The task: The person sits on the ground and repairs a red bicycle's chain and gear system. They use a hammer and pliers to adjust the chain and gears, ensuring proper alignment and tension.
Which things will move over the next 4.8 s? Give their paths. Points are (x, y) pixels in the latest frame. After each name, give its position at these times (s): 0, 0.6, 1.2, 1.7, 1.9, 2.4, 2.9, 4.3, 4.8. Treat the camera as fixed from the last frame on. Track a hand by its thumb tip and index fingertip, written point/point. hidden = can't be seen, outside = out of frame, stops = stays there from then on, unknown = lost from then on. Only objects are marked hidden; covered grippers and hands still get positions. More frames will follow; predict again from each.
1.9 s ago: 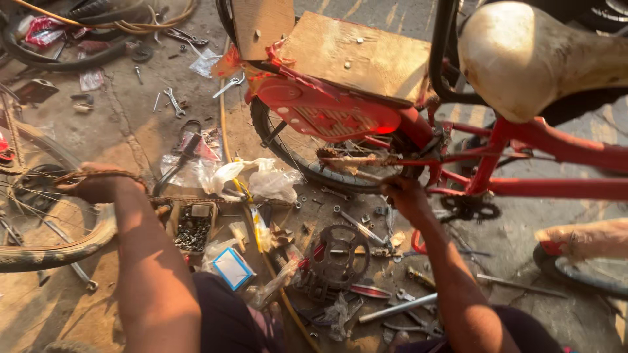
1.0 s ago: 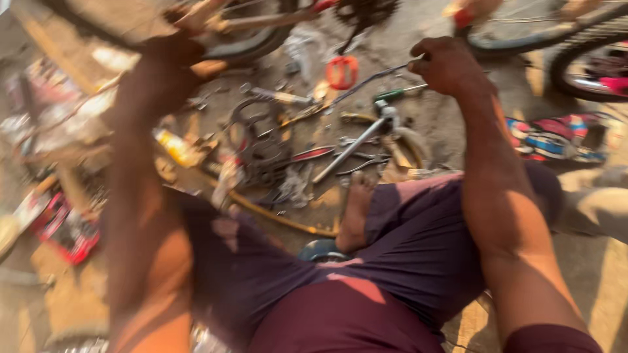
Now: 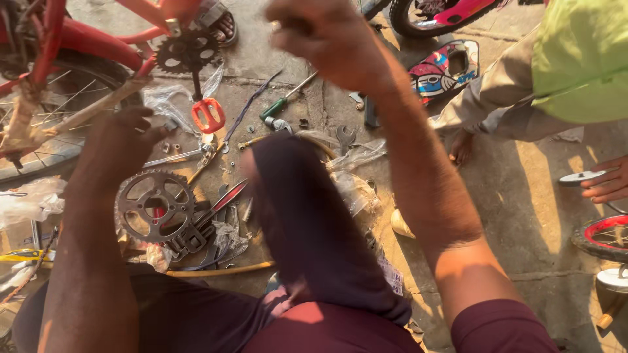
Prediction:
black bicycle chain: hidden (461, 213) (464, 216) (459, 200) (377, 147) (109, 206) (115, 207) (118, 165) (81, 208)
clear plastic chain bag: hidden (464, 213) (467, 217) (452, 203) (370, 149) (109, 214) (114, 216) (114, 177) (73, 215)
metal stand with sprocket top: (162, 211) (162, 211) (162, 211) (162, 211) (163, 202) (114, 235) (18, 331) outside (73, 336)
left hand: (164, 131)/(151, 113) (121, 157)/(108, 142) (104, 158)/(92, 144) (87, 193)/(77, 187) (149, 221)/(143, 221) (103, 242)/(93, 247) outside outside (105, 210)/(113, 203)
right hand: (280, 39)/(280, 30) (375, 215)/(377, 217) (441, 209)/(441, 194) (419, 102)/(430, 80) (316, 63)/(326, 33) (106, 177)/(103, 162) (112, 177)/(103, 162) (124, 127)/(111, 119) (138, 158)/(98, 170)

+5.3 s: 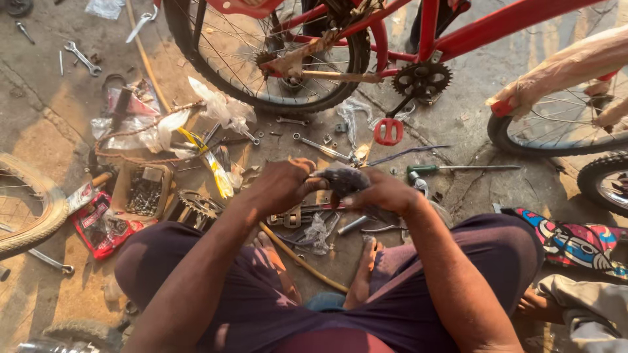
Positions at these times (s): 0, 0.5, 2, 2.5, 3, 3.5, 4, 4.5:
black bicycle chain: (341, 181) (342, 174) (318, 145) (333, 142) (327, 158) (300, 135) (327, 171) (286, 142)
clear plastic chain bag: (341, 181) (342, 175) (319, 147) (335, 144) (341, 162) (439, 149) (396, 166) (355, 182)
left hand: (328, 188)/(310, 186) (313, 179)/(309, 184) (291, 116)/(303, 114) (301, 113)/(319, 113) (300, 137)/(315, 134) (269, 121)/(281, 116) (305, 143)/(316, 144) (247, 119)/(263, 114)
right hand: (344, 207)/(330, 193) (343, 189)/(340, 182) (334, 170)/(327, 159) (359, 153)/(355, 148) (370, 148)/(360, 160) (463, 134)/(479, 129) (336, 158)/(336, 145) (361, 170)/(353, 156)

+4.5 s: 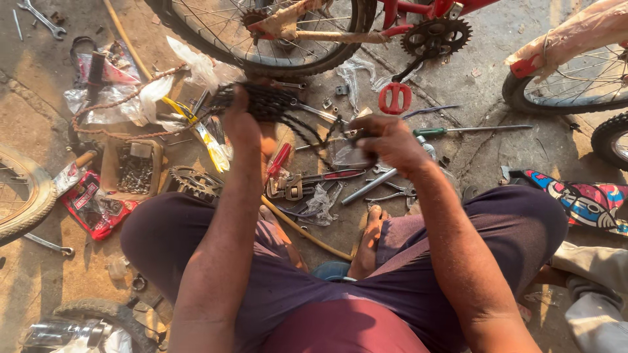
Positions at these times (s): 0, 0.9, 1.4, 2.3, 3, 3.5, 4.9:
black bicycle chain: (280, 110) (328, 121) (333, 101) (297, 86) (323, 99) (298, 96) (285, 96)
metal pliers: (392, 193) (392, 193) (392, 193) (392, 193) (413, 162) (388, 157) (332, 175)
left hand: (234, 86)/(251, 79) (324, 123)/(325, 123) (308, 103)/(312, 104) (305, 73)/(298, 65) (336, 95)/(331, 86) (306, 101)/(308, 90) (292, 102)/(294, 85)
right hand: (363, 137)/(354, 122) (338, 126)/(334, 118) (354, 111)/(354, 97) (404, 190)/(408, 193) (425, 131)/(425, 132) (382, 138)/(373, 130) (331, 161)/(330, 161)

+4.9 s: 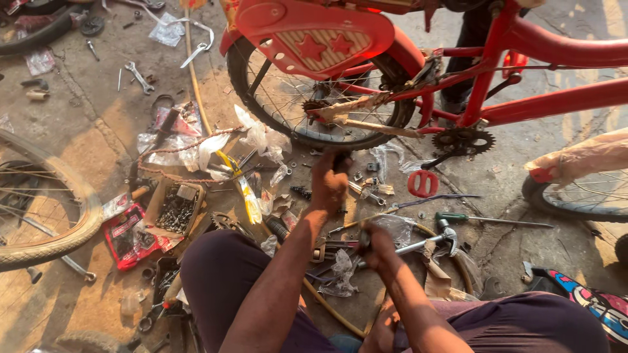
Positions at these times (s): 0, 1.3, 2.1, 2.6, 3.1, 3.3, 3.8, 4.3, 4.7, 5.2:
black bicycle chain: (341, 162) (357, 172) (363, 180) (370, 175) (385, 181) (387, 178) (382, 173) (374, 169) stops
metal pliers: (365, 238) (369, 207) (379, 205) (386, 208) (371, 225) stops
left hand: (346, 167)/(350, 154) (358, 176)/(365, 161) (365, 176)/(369, 167) (371, 177)/(375, 167) (382, 176)/(382, 169) (384, 172)/(382, 168) (372, 175)/(372, 169) (364, 174)/(366, 171) (369, 171)/(367, 169) (368, 170)/(367, 166)
right hand: (363, 226)/(361, 226) (380, 221)/(370, 209) (389, 220)/(379, 210) (399, 217)/(382, 215) (383, 194)/(391, 179) (387, 181)/(392, 171) (380, 173)/(383, 166) (372, 174)/(375, 166) (375, 171)/(378, 168) (374, 169)/(378, 169)

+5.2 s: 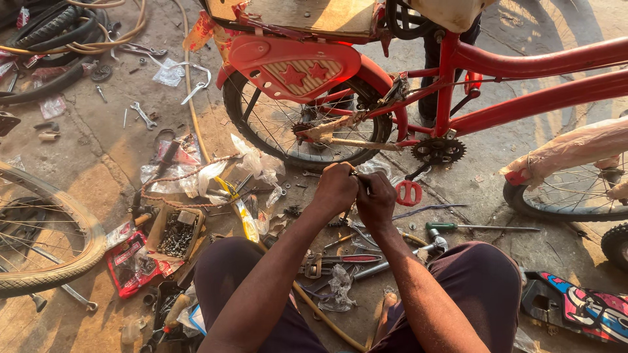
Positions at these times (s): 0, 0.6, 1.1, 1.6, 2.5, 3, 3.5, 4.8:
black bicycle chain: (359, 178) (358, 182) (359, 176) (359, 179) (362, 180) (375, 188) (383, 197) (387, 206)
left hand: (350, 179)/(351, 176) (355, 174)/(355, 173) (359, 173)/(356, 171) (357, 171)/(354, 169) (359, 169)/(358, 165) (376, 180)/(380, 175) (380, 194)/(383, 190) (386, 205)/(385, 199)
right hand: (356, 178)/(360, 178) (359, 179)/(360, 168) (362, 176)/(363, 172) (359, 176)/(363, 171) (367, 173)/(368, 169) (370, 198)/(366, 191) (393, 191)/(383, 201) (396, 193)/(391, 200)

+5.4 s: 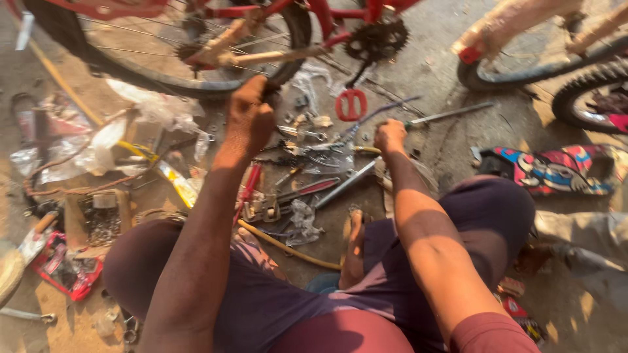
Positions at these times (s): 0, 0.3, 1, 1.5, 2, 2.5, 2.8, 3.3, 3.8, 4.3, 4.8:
black bicycle chain: (272, 108) (224, 117) (238, 37) (205, 55) (199, 63) (182, 81) (197, 113) (198, 118) (203, 128) stops
left hand: (268, 99)/(273, 90) (140, 53)/(143, 39) (229, 38)/(231, 20) (206, 78)/(194, 62) (196, 95)/(193, 95) (208, 98)/(180, 93) (199, 103)/(187, 92) (38, 168)/(41, 169) (48, 290)/(16, 281) (82, 246)/(74, 233) (174, 302)/(160, 305)
right hand: (379, 133)/(378, 131) (392, 107)/(392, 105) (250, 64)/(246, 40) (235, 63)/(231, 42) (239, 60)/(233, 44) (268, 44)/(263, 37) (280, 54)/(274, 54) (258, 81)/(260, 76) (221, 210)/(210, 198) (278, 152)/(277, 139) (279, 132)/(278, 121)

